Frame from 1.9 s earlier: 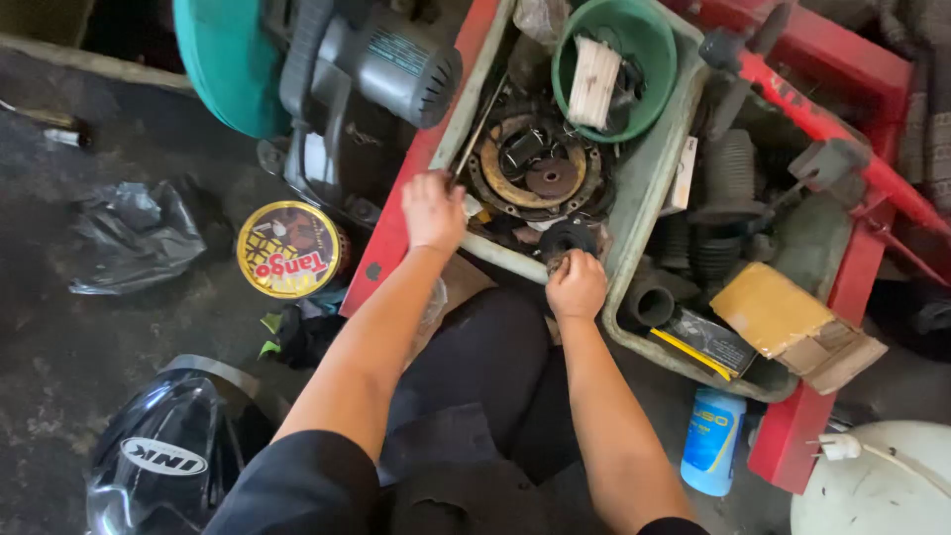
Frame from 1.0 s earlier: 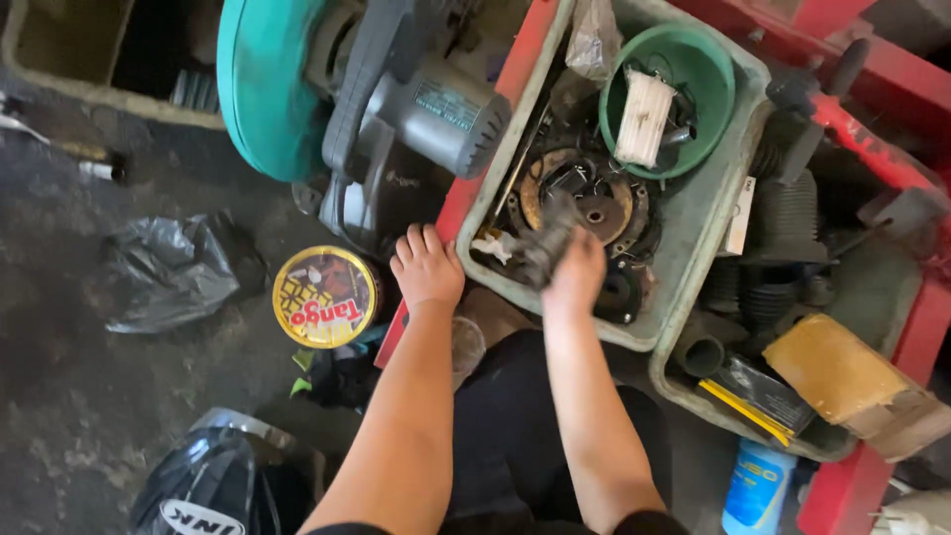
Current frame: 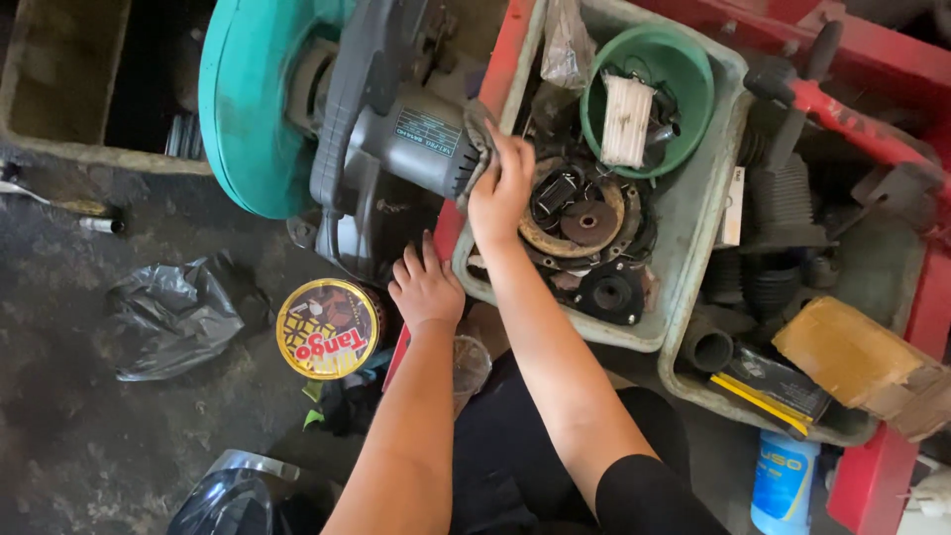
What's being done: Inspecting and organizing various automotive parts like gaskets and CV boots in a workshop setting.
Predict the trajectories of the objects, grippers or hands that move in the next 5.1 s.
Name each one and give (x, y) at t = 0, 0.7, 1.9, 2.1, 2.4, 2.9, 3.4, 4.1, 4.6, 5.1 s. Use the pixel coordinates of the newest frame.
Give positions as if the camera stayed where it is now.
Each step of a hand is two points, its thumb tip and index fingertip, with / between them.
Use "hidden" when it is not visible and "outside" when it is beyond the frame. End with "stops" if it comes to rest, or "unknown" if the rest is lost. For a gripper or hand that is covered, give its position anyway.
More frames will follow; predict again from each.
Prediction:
dirty grey rag: (477, 149) (483, 139) (479, 143) (478, 164) (463, 131) (456, 191) (412, 138) (450, 163) (363, 128) (402, 159)
right hand: (496, 158)/(487, 127) (499, 147)/(490, 122) (495, 164)/(478, 135) (496, 174)/(486, 150) (471, 155)/(454, 121) (470, 200)/(445, 172) (428, 161)/(400, 132) (475, 178)/(442, 158) (376, 152)/(357, 126) (412, 178)/(396, 152)

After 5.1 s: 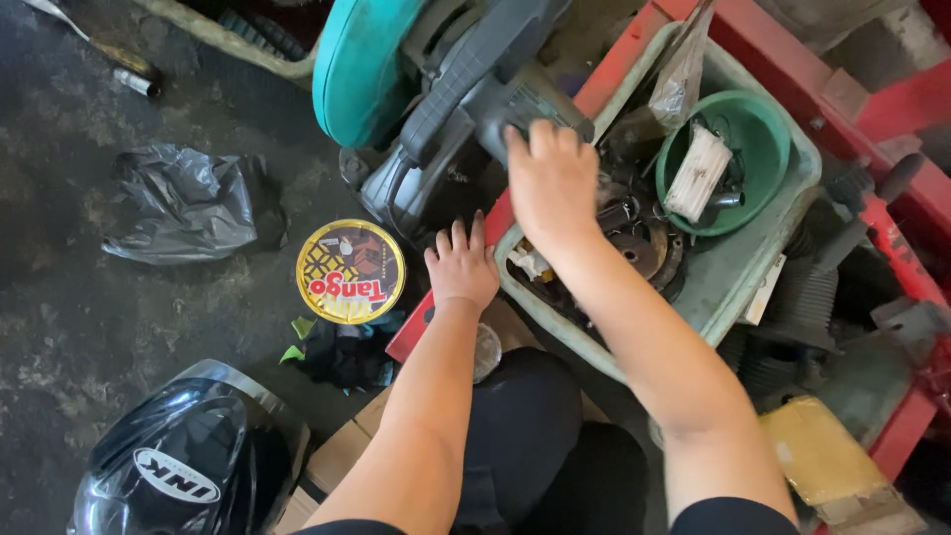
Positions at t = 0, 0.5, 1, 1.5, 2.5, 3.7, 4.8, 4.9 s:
dirty grey rag: (517, 137) (494, 129) (473, 123) (454, 124) (421, 188) (439, 167) (447, 170) (471, 167)
right hand: (519, 157)/(514, 129) (477, 130)/(481, 125) (477, 152)/(474, 116) (452, 153)/(453, 139) (427, 213)/(417, 197) (443, 201)/(429, 162) (455, 198)/(437, 168) (472, 199)/(455, 169)

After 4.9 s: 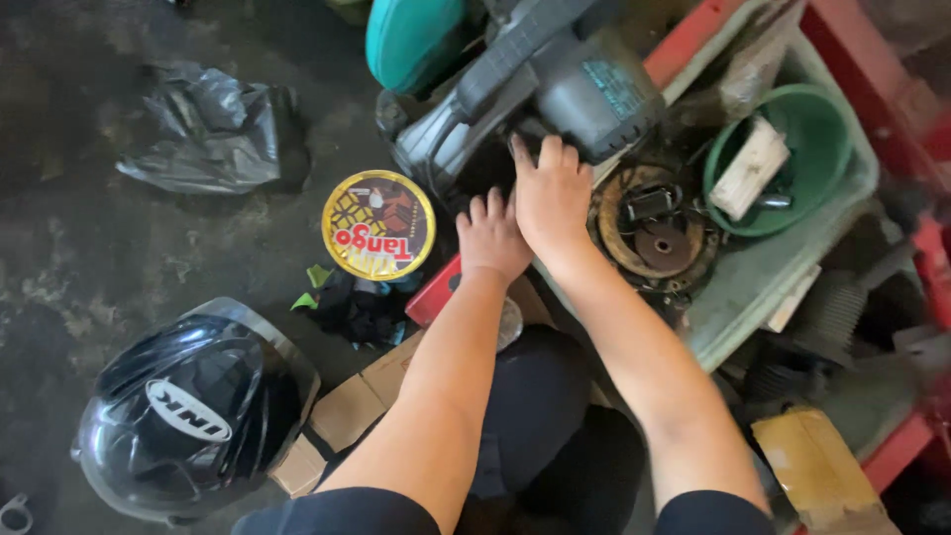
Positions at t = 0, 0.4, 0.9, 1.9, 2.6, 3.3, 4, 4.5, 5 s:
dirty grey rag: (526, 141) (680, 180) (633, 87) (603, 168) (571, 202) (643, 141) (597, 182) (594, 149) (612, 189)
right hand: (522, 176)/(509, 141) (708, 181)/(728, 162) (651, 72)/(658, 58) (628, 150)/(633, 137) (582, 194)/(590, 186) (643, 141)/(657, 128) (601, 175)/(618, 177) (586, 158)/(593, 138) (521, 104)/(525, 98)

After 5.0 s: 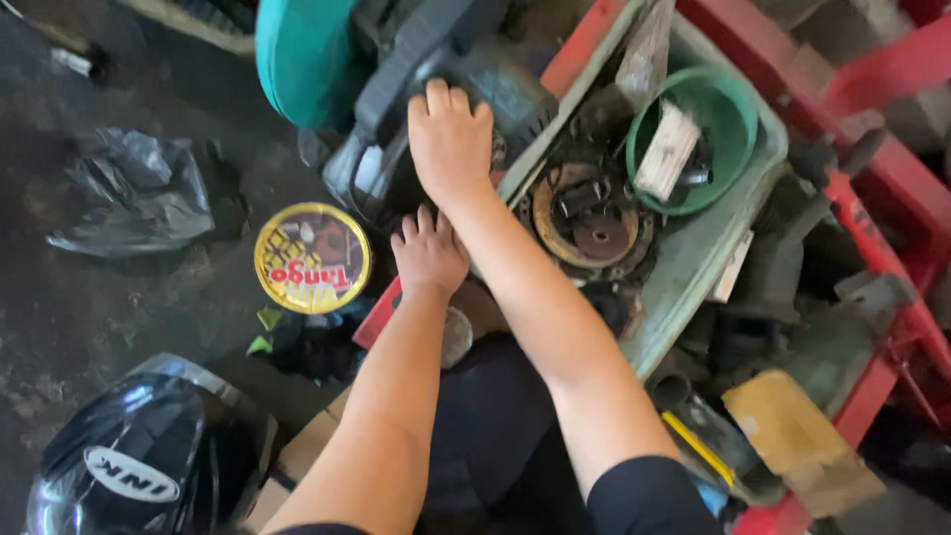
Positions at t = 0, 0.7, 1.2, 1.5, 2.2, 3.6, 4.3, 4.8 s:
dirty grey rag: (528, 183) (561, 215) (516, 286) (528, 302) (494, 194) (515, 165) (549, 71) (527, 157)
left hand: (458, 238)/(441, 209) (453, 232)/(438, 195) (456, 234)/(442, 196) (455, 231)/(437, 196) (449, 231)/(426, 196) (452, 231)/(431, 198) stops
right hand: (419, 118)/(423, 112) (576, 198)/(586, 198) (513, 305)/(511, 288) (529, 315)/(528, 299) (487, 190)/(502, 188) (500, 174)/(518, 153) (564, 78)/(568, 76) (515, 170)/(525, 153)

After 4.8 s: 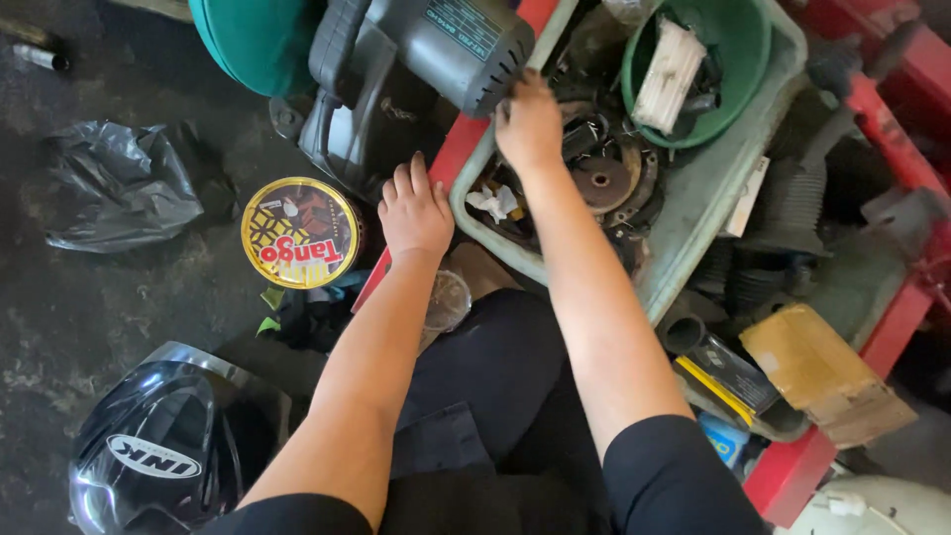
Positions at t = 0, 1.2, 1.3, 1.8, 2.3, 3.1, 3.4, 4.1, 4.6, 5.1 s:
dirty grey rag: (516, 89) outside outside outside (505, 33) (427, 195) (428, 210) (439, 213) (440, 218) (388, 287)
clear plastic cup: (444, 300) (444, 300) (444, 300) (444, 300) (444, 300) (444, 300) (444, 300) (450, 304) (222, 321) (206, 255)
left hand: (441, 186)/(416, 153) (441, 183)/(410, 147) (441, 184)/(412, 148) (436, 180)/(413, 148) (440, 182)/(414, 149) (353, 210)/(351, 191) (367, 257)/(365, 245) (441, 330)/(454, 261) (264, 366)/(172, 243) (238, 288)/(148, 206)
right hand: (504, 106)/(513, 86) (531, 6)/outside (521, 5)/outside outside (494, 65)/(512, 24) (448, 223)/(421, 194) (459, 231)/(417, 213) (461, 239)/(428, 212) (463, 240)/(427, 219) (419, 307)/(370, 288)

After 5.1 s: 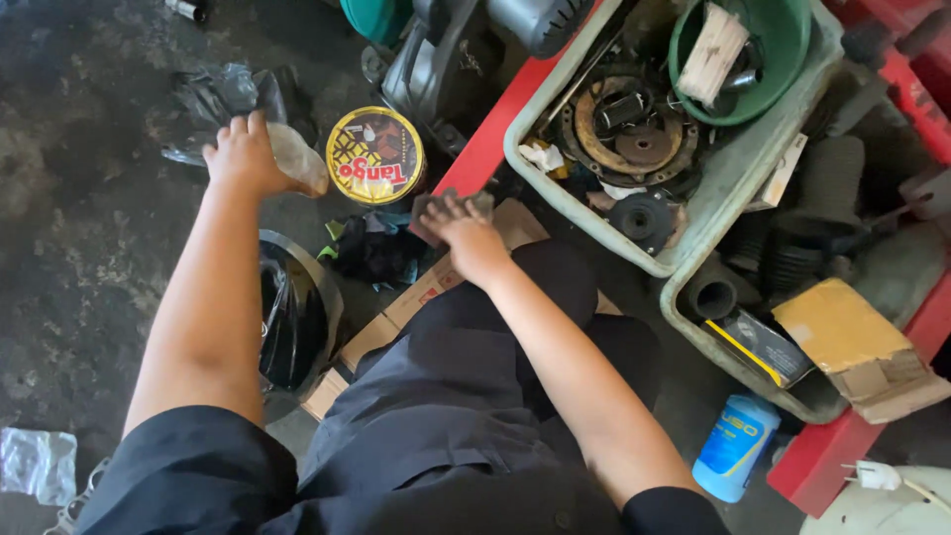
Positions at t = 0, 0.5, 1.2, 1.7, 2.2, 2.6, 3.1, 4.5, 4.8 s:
dirty grey rag: (438, 215) (472, 152) (492, 135) (426, 236) (574, 197) (546, 172) (640, 284) (621, 236) (537, 182)
clear plastic cup: (291, 158) (305, 171) (304, 187) stops
left hand: (311, 195)/(255, 110) (317, 208)/(278, 118) (400, 169)/(396, 134) (390, 159)/(369, 133) (494, 163)/(480, 132) (487, 168)/(482, 142) stops
right hand: (463, 239)/(423, 214) (484, 181)/(473, 176) (501, 161)/(483, 146) (453, 255)/(419, 234) (575, 221)/(567, 186) (543, 200)/(538, 166) (658, 279)/(651, 253) (625, 241)/(626, 231) (531, 198)/(535, 171)

